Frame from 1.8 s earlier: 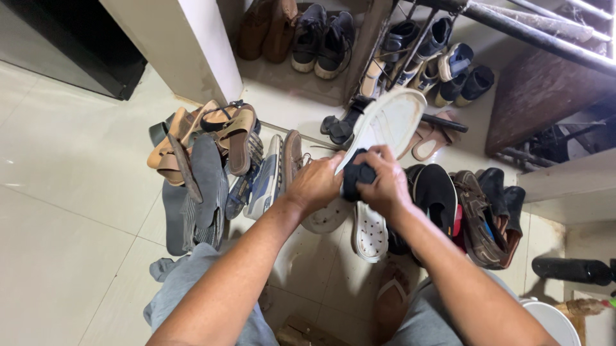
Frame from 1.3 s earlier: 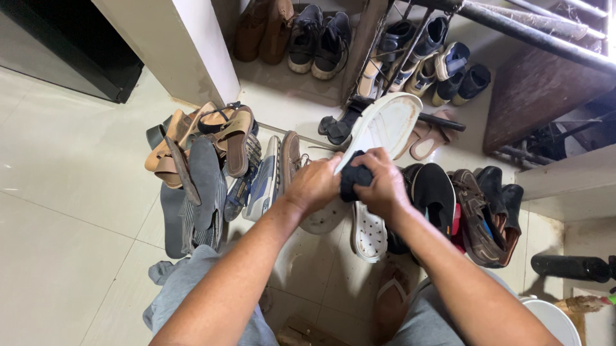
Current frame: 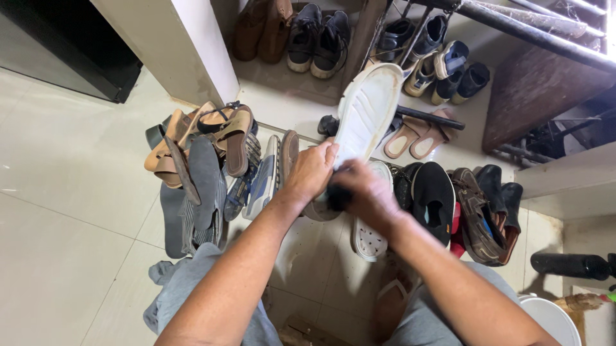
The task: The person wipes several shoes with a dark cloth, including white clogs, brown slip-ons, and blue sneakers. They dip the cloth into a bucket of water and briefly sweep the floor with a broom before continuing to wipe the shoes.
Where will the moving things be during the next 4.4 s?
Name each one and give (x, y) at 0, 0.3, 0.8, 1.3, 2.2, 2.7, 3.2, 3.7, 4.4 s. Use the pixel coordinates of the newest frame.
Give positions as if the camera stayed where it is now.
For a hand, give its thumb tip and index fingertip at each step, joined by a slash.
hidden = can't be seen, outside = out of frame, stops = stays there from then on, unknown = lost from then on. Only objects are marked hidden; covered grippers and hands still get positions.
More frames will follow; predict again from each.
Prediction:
white rubber shoe sole: (360, 133) (369, 137) (378, 150) (368, 169) (369, 189) (349, 146) (365, 169) (372, 156) (367, 154)
dark cloth: (339, 193) (366, 166) (406, 139) (401, 150) (365, 155) (380, 194) (381, 153) (346, 164) (366, 151)
left hand: (338, 141)/(339, 146) (345, 148)/(347, 160) (360, 161)/(363, 162) (362, 165)/(349, 146) (353, 181)/(351, 129) (323, 159)/(316, 117) (337, 152)/(358, 143) (320, 139)/(354, 157) (336, 146)/(355, 149)
right hand: (346, 198)/(334, 181) (369, 172)/(365, 150) (415, 137)/(429, 117) (405, 141)/(413, 121) (360, 158)/(366, 137) (383, 187)/(369, 172) (370, 150)/(379, 130) (343, 180)/(343, 155) (363, 160)/(362, 138)

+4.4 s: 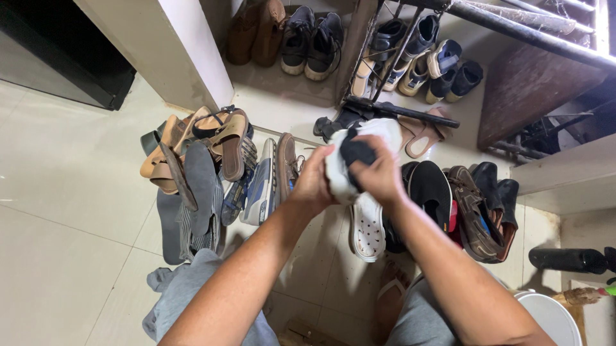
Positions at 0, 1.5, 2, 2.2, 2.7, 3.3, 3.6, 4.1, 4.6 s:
white rubber shoe sole: (358, 159) (358, 154) (358, 151) (360, 145) (357, 148) (353, 163) (371, 157) (373, 159) (373, 140)
dark cloth: (357, 156) (386, 142) (376, 148) (360, 167) (407, 144) (373, 156) (413, 138) (413, 136) (430, 136)
left hand: (327, 151)/(347, 154) (328, 146)/(351, 145) (330, 147)/(353, 147) (336, 149)/(351, 157) (339, 158)/(344, 141) (348, 180)/(350, 154) (356, 189)/(362, 158) (359, 191)/(364, 159) (321, 147)/(351, 144)
right hand: (355, 164)/(353, 143) (386, 132)/(403, 121) (380, 154)/(378, 135) (361, 167)/(361, 146) (408, 139)/(419, 123) (380, 160)/(376, 140) (415, 137)/(421, 120) (416, 141)/(417, 120) (451, 115)/(437, 111)

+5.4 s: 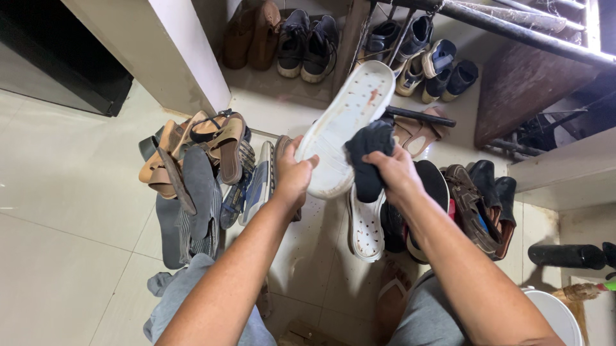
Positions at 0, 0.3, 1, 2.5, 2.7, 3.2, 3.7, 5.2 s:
white rubber shoe sole: (345, 127) (315, 117) (323, 117) (373, 148) (375, 161) (356, 170) (341, 196) (350, 191)
dark cloth: (369, 157) (331, 182) (346, 164) (418, 127) (445, 129) (423, 129) (383, 148) (375, 165)
left hand: (316, 158)/(303, 137) (304, 152)/(294, 133) (310, 154)/(298, 141) (344, 171)/(338, 137) (343, 178)/(344, 141) (341, 202)/(329, 155) (351, 207)/(354, 153) (356, 220)/(350, 146)
right hand: (367, 158)/(368, 144) (334, 190)/(339, 170) (352, 175)/(355, 150) (406, 127)/(427, 112) (432, 123)/(452, 107) (411, 127)/(417, 107) (369, 159)/(376, 115) (374, 143)/(370, 139)

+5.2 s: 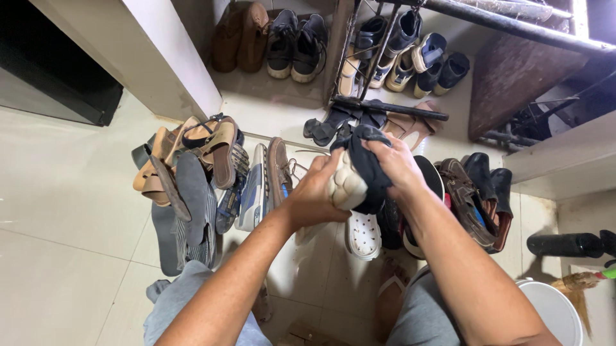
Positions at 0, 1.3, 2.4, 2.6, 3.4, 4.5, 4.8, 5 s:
white rubber shoe sole: (342, 190) (317, 194) (319, 199) (356, 227) (282, 160) (307, 121) (358, 167) (338, 148)
dark cloth: (367, 163) (348, 156) (319, 179) (353, 152) (352, 172) (334, 190) (366, 131) (349, 160)
left hand: (350, 219)/(340, 146) (271, 121)/(304, 117) (280, 129)/(306, 131) (327, 154)/(352, 160) (239, 107)/(269, 97) (297, 124)/(315, 125) (352, 151)/(370, 158) (329, 135)/(353, 139)
right hand: (365, 142)/(361, 138) (343, 179)/(358, 139) (326, 183)/(320, 168) (353, 152)/(351, 133) (349, 178)/(347, 155) (337, 194)/(331, 179) (361, 138)/(372, 115) (350, 168)/(348, 144)

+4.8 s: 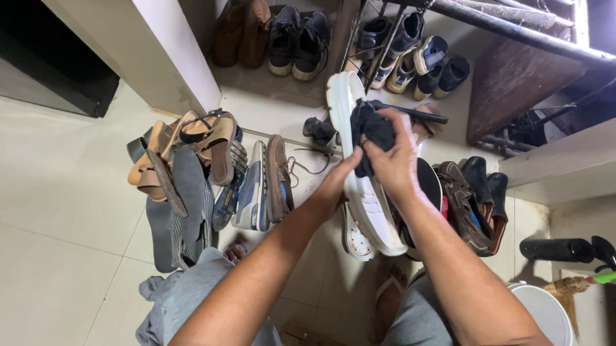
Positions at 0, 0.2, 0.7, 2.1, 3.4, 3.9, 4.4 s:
white rubber shoe sole: (360, 168) (342, 149) (325, 129) (279, 111) (313, 141) (339, 189) (338, 218)
dark cloth: (371, 133) (352, 161) (364, 205) (345, 170) (370, 167) (379, 184) (386, 221)
left hand: (355, 152)/(372, 159) (333, 135)/(355, 140) (320, 127)/(338, 129) (309, 116)/(289, 122) (294, 122)/(330, 131) (344, 212)/(330, 205) (332, 226)/(319, 216)
right hand: (365, 140)/(377, 117) (352, 169)/(352, 145) (354, 206)/(342, 197) (350, 188)/(348, 160) (366, 159)/(362, 162) (389, 199)/(366, 150) (353, 225)/(352, 215)

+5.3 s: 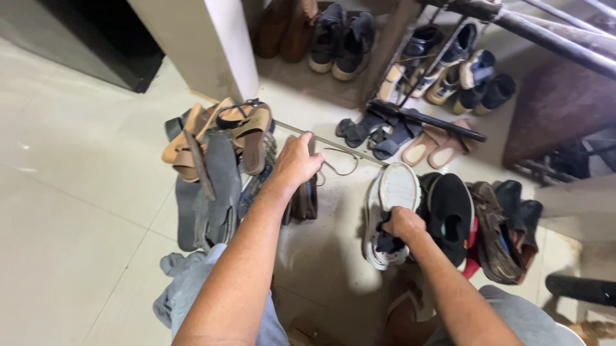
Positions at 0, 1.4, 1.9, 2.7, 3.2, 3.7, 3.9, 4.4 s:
white rubber shoe sole: (397, 202) (396, 226) stops
dark cloth: (388, 237) (347, 212) (359, 220) (391, 169) (414, 152) (418, 148) (389, 168) (398, 163)
light brown laced boat shoe: (305, 183) (334, 176) (341, 145) (369, 165) (370, 183) (367, 188) (364, 183) (369, 186)
left hand: (324, 155)/(307, 133) (311, 168)/(301, 149) (336, 131)/(346, 144) (381, 175)/(372, 151) (391, 193)/(386, 167) (385, 203)/(364, 175) (382, 194)/(368, 167) (383, 193)/(385, 179)
right hand: (388, 227)/(393, 218) (346, 194)/(347, 190) (366, 205)/(361, 187) (386, 170)/(396, 142) (419, 148)/(424, 129) (419, 152)/(427, 129) (387, 177)/(388, 152) (402, 178)/(393, 155)

